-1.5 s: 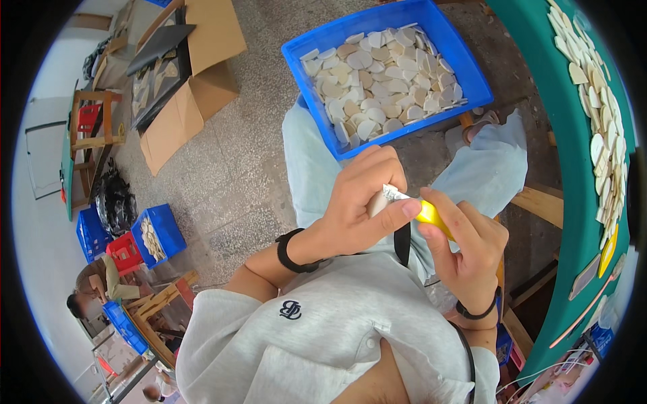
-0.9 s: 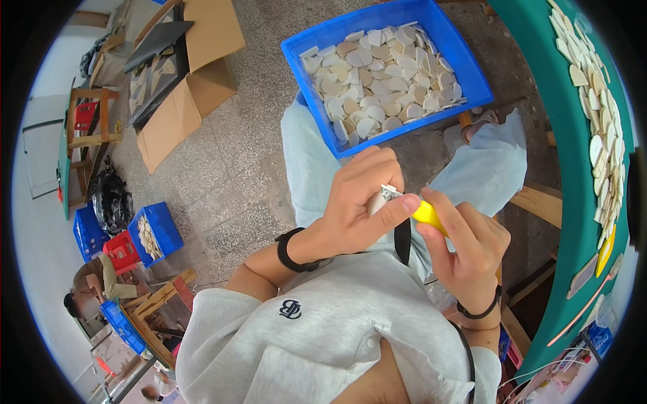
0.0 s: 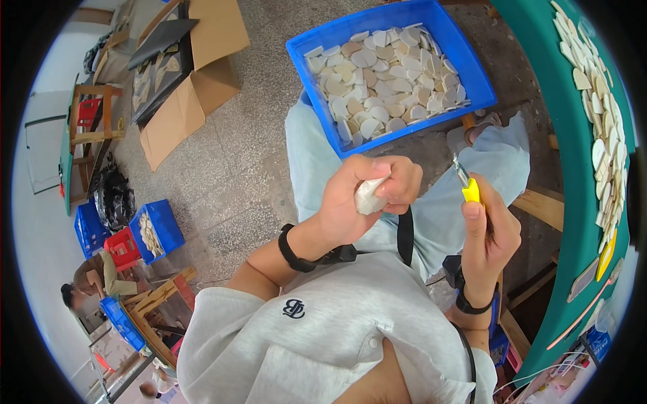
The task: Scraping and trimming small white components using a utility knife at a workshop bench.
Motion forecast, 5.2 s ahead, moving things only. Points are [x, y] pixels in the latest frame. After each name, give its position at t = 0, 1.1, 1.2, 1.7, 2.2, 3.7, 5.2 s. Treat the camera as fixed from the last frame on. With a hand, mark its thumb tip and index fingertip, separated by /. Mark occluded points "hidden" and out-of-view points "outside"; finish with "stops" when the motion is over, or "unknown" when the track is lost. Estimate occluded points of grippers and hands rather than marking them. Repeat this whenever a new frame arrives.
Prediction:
yellow utility knife: [471, 192] [433, 217] [434, 218] [434, 218] [431, 210] [450, 188] [607, 177]
small white half-round piece: [369, 195] [388, 200] [388, 200] [390, 202] [386, 199] [394, 185] hidden
left hand: [378, 156]/[375, 198] [427, 217]/[395, 199] [428, 217]/[396, 199] [426, 217]/[398, 202] [423, 206]/[396, 199] [408, 193]/[392, 208] [416, 140]/[426, 129]
right hand: [466, 200]/[467, 180] [421, 234]/[436, 197] [423, 234]/[436, 197] [428, 234]/[439, 199] [428, 225]/[441, 192] [442, 200]/[455, 173] [605, 163]/[603, 156]

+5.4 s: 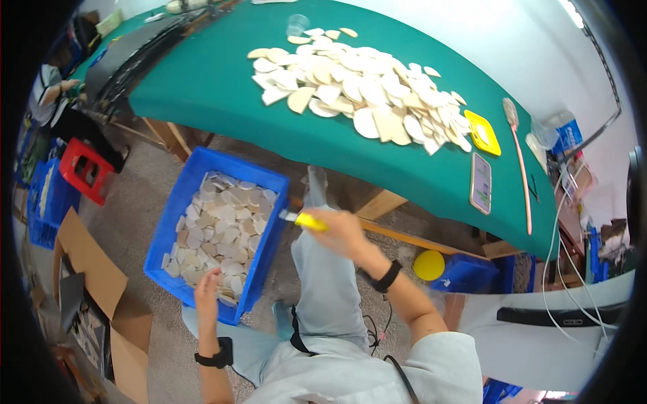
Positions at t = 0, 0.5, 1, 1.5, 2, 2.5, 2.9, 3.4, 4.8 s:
yellow utility knife: [307, 221] [327, 247] [339, 230] [307, 218] [277, 290] [273, 310] [244, 341] [239, 339] [237, 337]
small white half-round piece: hidden hidden hidden [208, 260] [198, 330] [209, 350] [213, 346] stops
left hand: [215, 278]/[215, 269] [225, 272]/[213, 265] [250, 264]/[251, 262] [201, 259]/[209, 252] [184, 332]/[204, 311] [192, 341]/[222, 342] [229, 350]/[219, 337] [223, 347]/[220, 340] [225, 341]/[221, 339]
right hand: [309, 226]/[308, 212] [322, 242]/[320, 236] [324, 229]/[331, 219] [298, 222]/[306, 214] [261, 294]/[262, 288] [259, 316]/[256, 306] [246, 349]/[230, 332] [246, 346]/[226, 329] [245, 344]/[227, 328]

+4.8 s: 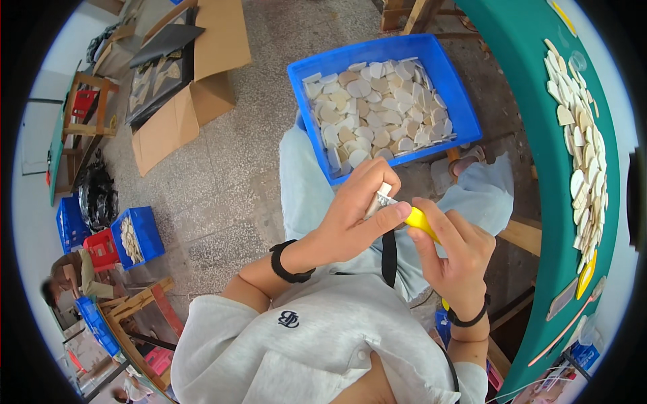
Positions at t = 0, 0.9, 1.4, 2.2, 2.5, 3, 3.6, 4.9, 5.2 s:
yellow utility knife: [417, 218] [417, 204] [446, 205] [418, 224] [415, 220] [441, 200] [437, 219] [564, 288] [563, 305]
left hand: [405, 211]/[387, 201] [400, 194]/[384, 204] [373, 155]/[375, 205] [411, 218]/[389, 204] [408, 215]/[386, 205] [375, 176]/[376, 211] [415, 191]/[421, 200] [407, 171]/[419, 148] [410, 173]/[419, 154]
right hand: [410, 230]/[421, 202] [414, 216]/[423, 191] [438, 214]/[444, 195] [411, 237]/[423, 208] [410, 232]/[423, 206] [436, 209]/[439, 191] [418, 222]/[438, 189] [562, 290]/[563, 292] [563, 302]/[560, 305]

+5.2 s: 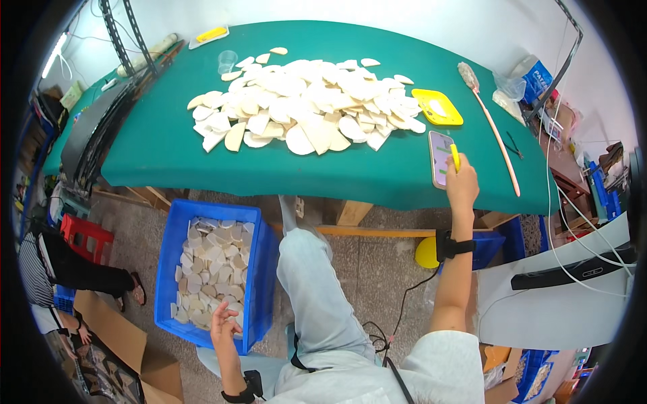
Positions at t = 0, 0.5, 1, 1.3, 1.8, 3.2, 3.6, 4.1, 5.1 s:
yellow utility knife: [455, 157] [449, 145] [465, 141] [336, 230] [298, 273] [224, 338] [219, 336] [216, 361] [215, 359]
small white half-round piece: hidden hidden hidden hidden hidden [222, 372] [202, 372] [206, 374] [207, 380]
left hand: [231, 321]/[226, 303] [227, 327]/[223, 317] [194, 324]/[192, 319] [197, 295]/[195, 295] [213, 282]/[205, 283] [195, 375]/[213, 361] [204, 369]/[201, 359] [211, 368]/[204, 363] [213, 375]/[211, 372]
right hand: [450, 158]/[454, 159] [435, 151]/[446, 155] [456, 142]/[469, 148] [324, 233]/[332, 227] [285, 261]/[293, 264] [221, 353]/[217, 349] [223, 349]/[213, 333] [225, 367]/[199, 351] [222, 366]/[204, 352]

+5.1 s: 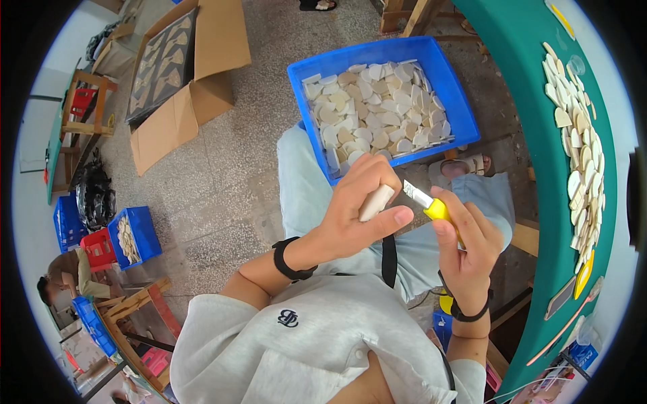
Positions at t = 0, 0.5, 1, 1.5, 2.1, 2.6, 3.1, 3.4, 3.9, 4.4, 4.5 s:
yellow utility knife: [437, 210] [419, 215] [444, 187] [427, 202] [416, 220] [412, 215] [451, 190] [444, 193] [442, 206] [512, 184] [562, 174]
small white half-round piece: [376, 203] [372, 203] [375, 198] [369, 194] [376, 205] [371, 204] [361, 198] [359, 198] [364, 195] [487, 172] [544, 150]
left hand: [411, 217]/[391, 202] [405, 211]/[386, 197] [377, 182]/[386, 205] [361, 154]/[377, 199] [407, 215]/[388, 201] [405, 209]/[379, 204] [354, 162]/[365, 205] [359, 172]/[364, 203] [360, 149]/[368, 201] [423, 173]/[430, 158] [413, 168]/[422, 164]
right hand: [425, 221]/[438, 190] [414, 227]/[426, 194] [439, 195]/[446, 173] [425, 210]/[428, 187] [409, 233]/[421, 202] [408, 227]/[421, 198] [449, 196]/[454, 177] [443, 200]/[447, 180] [429, 216]/[435, 193] [502, 177]/[497, 172] [558, 160]/[549, 156]

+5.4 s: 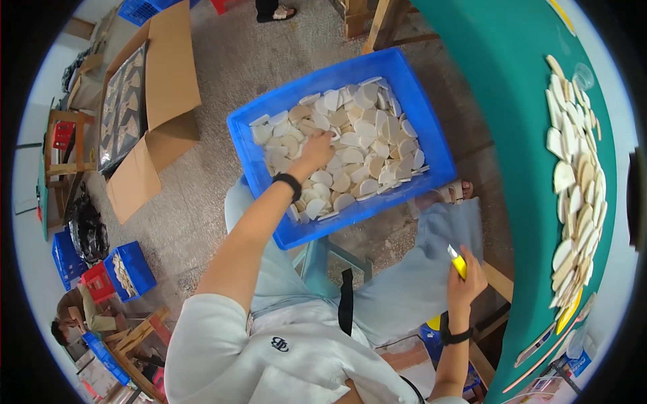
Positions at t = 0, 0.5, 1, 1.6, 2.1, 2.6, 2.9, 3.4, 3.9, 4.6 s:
yellow utility knife: [459, 266] [456, 260] [455, 262] [452, 253] [448, 236] [435, 226] [381, 224] [364, 262] [370, 267] [369, 286]
small white half-round piece: hidden hidden hidden hidden [347, 195] [310, 232] [284, 238] [339, 244] [344, 267] [342, 280]
left hand: [329, 148]/[333, 134] [342, 159]/[340, 152] [361, 182]/[364, 166] [351, 177]/[347, 173] [351, 197]/[360, 188] [311, 218]/[325, 220] [284, 222]/[299, 225] [338, 231]/[347, 239] [349, 252]/[360, 241] [322, 293]/[334, 267]
right hand: [459, 259]/[463, 247] [454, 252]/[460, 245] [453, 259]/[458, 252] [451, 251]/[457, 260] [448, 240]/[452, 239] [433, 233]/[443, 227] [378, 234]/[386, 219] [346, 267]/[350, 255] [353, 271]/[353, 261] [358, 284]/[345, 266]

